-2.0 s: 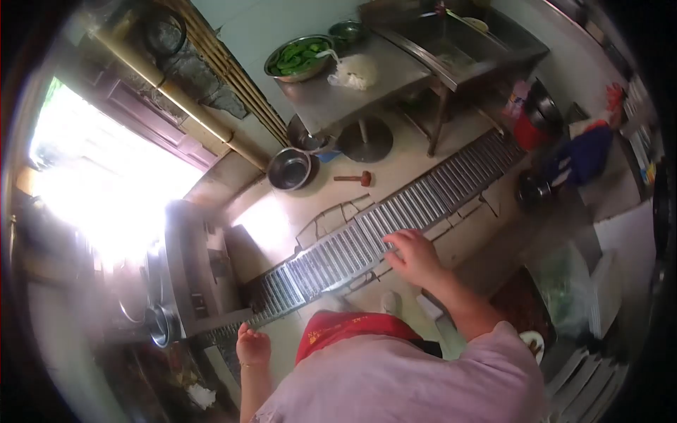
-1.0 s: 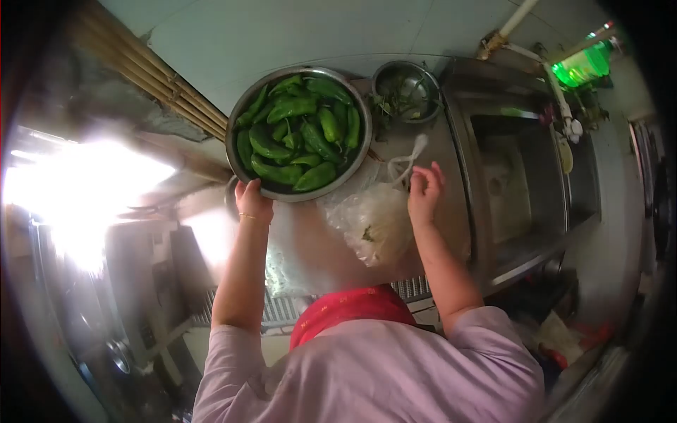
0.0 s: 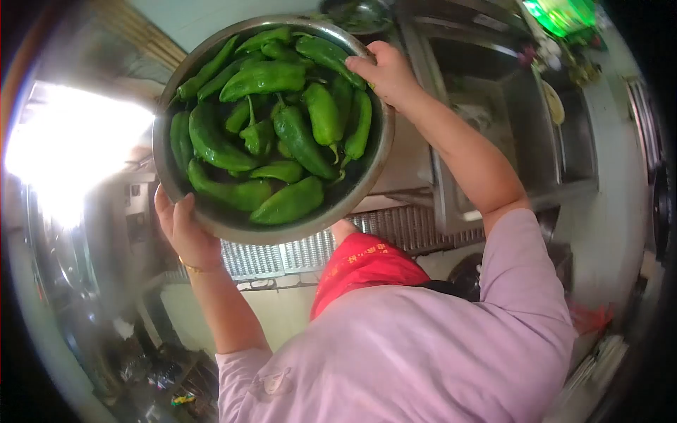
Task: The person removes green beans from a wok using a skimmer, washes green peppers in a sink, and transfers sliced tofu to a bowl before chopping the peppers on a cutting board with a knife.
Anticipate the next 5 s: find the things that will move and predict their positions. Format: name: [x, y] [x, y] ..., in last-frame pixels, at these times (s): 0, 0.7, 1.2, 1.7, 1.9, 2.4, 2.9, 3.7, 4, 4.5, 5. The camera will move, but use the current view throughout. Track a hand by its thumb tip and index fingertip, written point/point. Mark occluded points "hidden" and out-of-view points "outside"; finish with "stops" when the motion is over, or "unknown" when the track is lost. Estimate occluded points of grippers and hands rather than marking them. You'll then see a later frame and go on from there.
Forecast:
large steel bowl of green peppers: [273, 129] [481, 185] [513, 177] [527, 177] [531, 178] [536, 174] [539, 168] [464, 174] [455, 172] [453, 169] [457, 167]
round metal sink strainer: hidden hidden [535, 134] [535, 134] hidden hidden hidden hidden hidden [465, 131] [467, 130]
left hand: [198, 201]/[181, 176] [430, 229]/[424, 211] [458, 227]/[448, 206] [484, 222]/[479, 201] [494, 219]/[490, 200] [521, 199]/[516, 186] [538, 182]/[530, 176] [413, 240]/[398, 233] [410, 240]/[396, 235] [414, 239]/[397, 231] [418, 236]/[400, 228]
right hand: [356, 66]/[364, 65] [509, 152]/[510, 144] [486, 151]/[481, 123] [485, 158]/[478, 127] [485, 156]/[476, 126] [481, 148]/[473, 122] [476, 144]/[468, 121] [465, 143]/[464, 143] [457, 140]/[460, 142] [462, 140]/[466, 137] [464, 141]/[466, 140]

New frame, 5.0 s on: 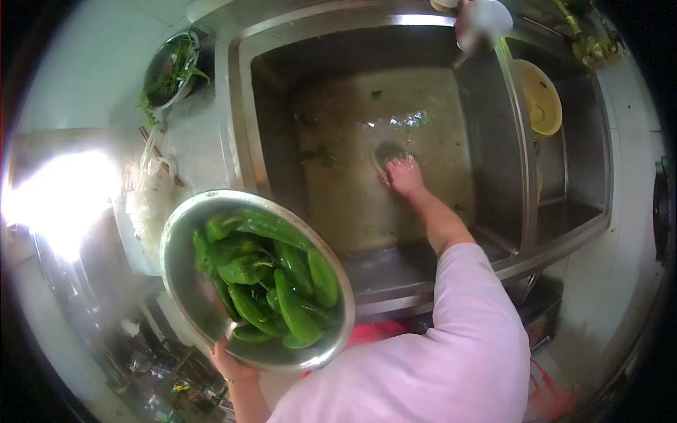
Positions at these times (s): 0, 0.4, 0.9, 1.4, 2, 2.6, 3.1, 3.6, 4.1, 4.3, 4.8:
large steel bowl of green peppers: [257, 279] [257, 279] [256, 278] [263, 272] [265, 233] [417, 113] [422, 100] [403, 62] [441, 118] [474, 86] [361, 56]
round metal sink strainer: [389, 158] [393, 155] [401, 86] stops
left hand: [224, 339]/[218, 324] [223, 338]/[218, 323] [223, 338]/[219, 326] [228, 340]/[223, 330] [220, 302]/[216, 288] [340, 168]/[339, 164] [352, 149]/[353, 140] [331, 128]/[329, 120] [359, 169]/[356, 159] [398, 128]/[394, 119] [296, 141]/[292, 133]
right hand: [384, 174]/[391, 171] [386, 162]/[392, 162] [338, 146]/[340, 139] [375, 251]/[376, 249] outside [458, 26]/outside [401, 127]/[382, 77] [387, 122]/[381, 50] [519, 55]/[523, 42] [494, 12]/outside outside

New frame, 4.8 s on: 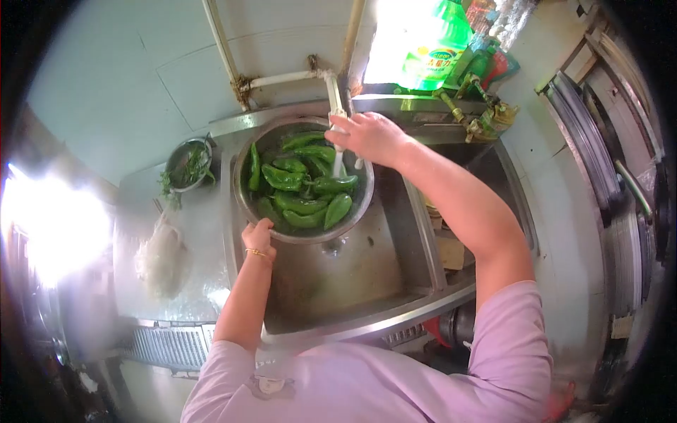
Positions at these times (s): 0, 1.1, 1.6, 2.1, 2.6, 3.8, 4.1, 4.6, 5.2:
large steel bowl of green peppers: [304, 179] [253, 254] [258, 268] [304, 281] [311, 289] [172, 354] [176, 334] [200, 352] outside
left hand: [270, 222]/[268, 218] [209, 259]/[210, 252] [205, 280]/[200, 273] [265, 290]/[259, 281] [279, 296]/[270, 288] [208, 395]/[203, 395] [226, 365]/[223, 367] [237, 339]/[238, 346] [276, 408]/[280, 410]
right hand: [352, 143]/[332, 133] [270, 238]/[291, 218] [267, 243]/[292, 220] [300, 251]/[309, 223] unknown

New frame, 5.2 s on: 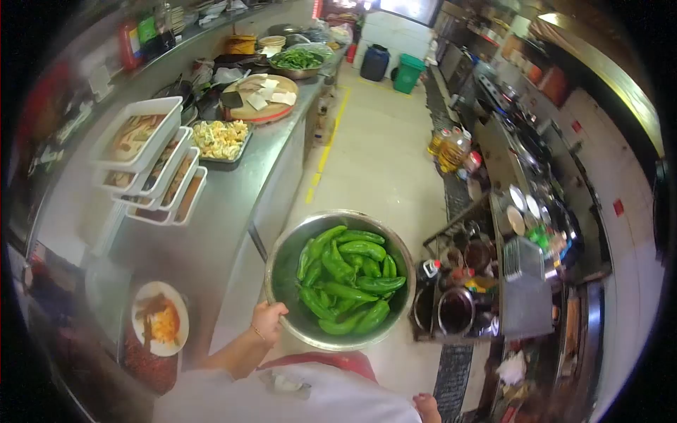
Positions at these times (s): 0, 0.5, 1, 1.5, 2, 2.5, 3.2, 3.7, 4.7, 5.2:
large steel bowl of green peppers: [341, 279] [311, 204] [290, 209] [315, 252] [264, 270] [255, 272] [259, 279] [269, 252] [248, 204] [237, 186]
stack of white food trays: [153, 159] [153, 159] [153, 159] [153, 159] [146, 151] [131, 160] [104, 206] [115, 202] stops
metal tray of cauliflower: [219, 141] [219, 141] [219, 141] [219, 141] [219, 141] [219, 141] [219, 141] [223, 130] [185, 144] [185, 144]
left hand: [285, 310]/[283, 303] [304, 226]/[298, 223] [329, 221]/[323, 222] [375, 233]/[371, 239] [321, 283]/[311, 289] [310, 291]/[300, 293] [309, 291]/[299, 296] [315, 254]/[306, 260] [279, 192]/[270, 197] [274, 176]/[271, 180]
right hand: [410, 395]/[414, 393] [407, 178]/[408, 173] [320, 139]/[313, 140] [201, 143]/[203, 158] [179, 137]/[175, 153] [171, 148]/[166, 164] [156, 196]/[154, 202] [255, 133]/[257, 134] [236, 105]/[237, 102] [285, 94]/[281, 87]

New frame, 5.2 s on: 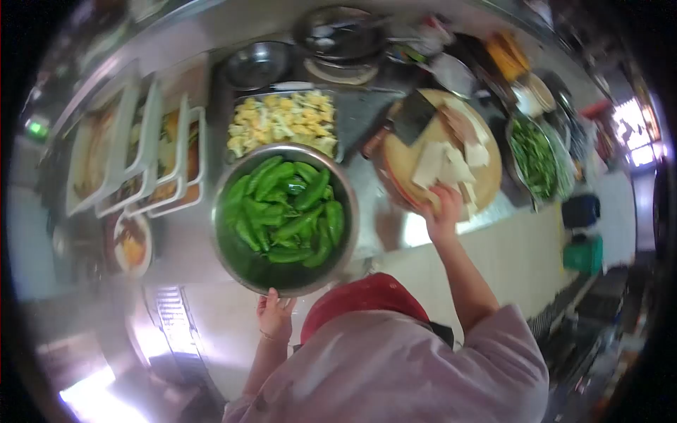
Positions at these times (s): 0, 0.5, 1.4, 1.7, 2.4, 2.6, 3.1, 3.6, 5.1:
large steel bowl of green peppers: [285, 219] [243, 222] stops
small steel bowl: [259, 65] [259, 65] [263, 79] [309, 163] [403, 123] [395, 127] [412, 109] stops
left hand: [271, 290]/[273, 283] [289, 301]/[279, 296] [253, 290]/[223, 291] [275, 209]/[284, 195] [414, 154]/[406, 142] [408, 161]/[400, 147] [419, 130]/[410, 126] [442, 169]/[438, 172] [442, 161]/[451, 164]
right hand: [428, 203]/[433, 190] [363, 139]/[360, 128] [294, 78]/[292, 77] [363, 204]/[355, 195] [473, 111]/[473, 123] [469, 111]/[468, 116] [477, 175]/[478, 173] [461, 166]/[467, 176] [473, 159]/[464, 164]

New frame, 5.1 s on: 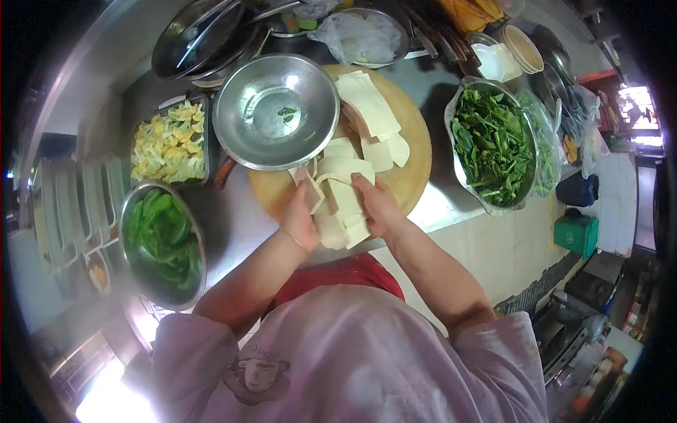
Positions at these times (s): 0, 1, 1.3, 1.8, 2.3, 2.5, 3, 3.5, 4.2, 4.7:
small steel bowl: [276, 111] [276, 111] [276, 111] [276, 111] [276, 111] [275, 115] [284, 117] [458, 100] [478, 123] [478, 123]
loose pile of tofu slices: [338, 195] [341, 196] [341, 192] [358, 211] [272, 108] [271, 112] [284, 116] [458, 100] [475, 124] [475, 124]
cleaver with wooden handle: [224, 171] [224, 171] [224, 171] [224, 171] [224, 171] [224, 171] [224, 171] [224, 171] [281, 153] [313, 186]
left hand: [307, 180]/[330, 178] [297, 166]/[336, 167] [312, 175]/[349, 181] [324, 195]/[357, 197] [247, 90]/[285, 93] [217, 124]/[247, 119] [247, 157]/[236, 142] [233, 159]/[215, 139] [292, 237]/[282, 234] [174, 264]/[168, 251]
right hand: [353, 174]/[350, 174] [372, 168]/[359, 176] [363, 176]/[363, 180] [396, 213]/[395, 205] [303, 93]/[304, 99] [323, 105]/[331, 100] [324, 142]/[335, 125] [480, 146]/[488, 139] [296, 229]/[299, 192] [349, 231]/[341, 210]

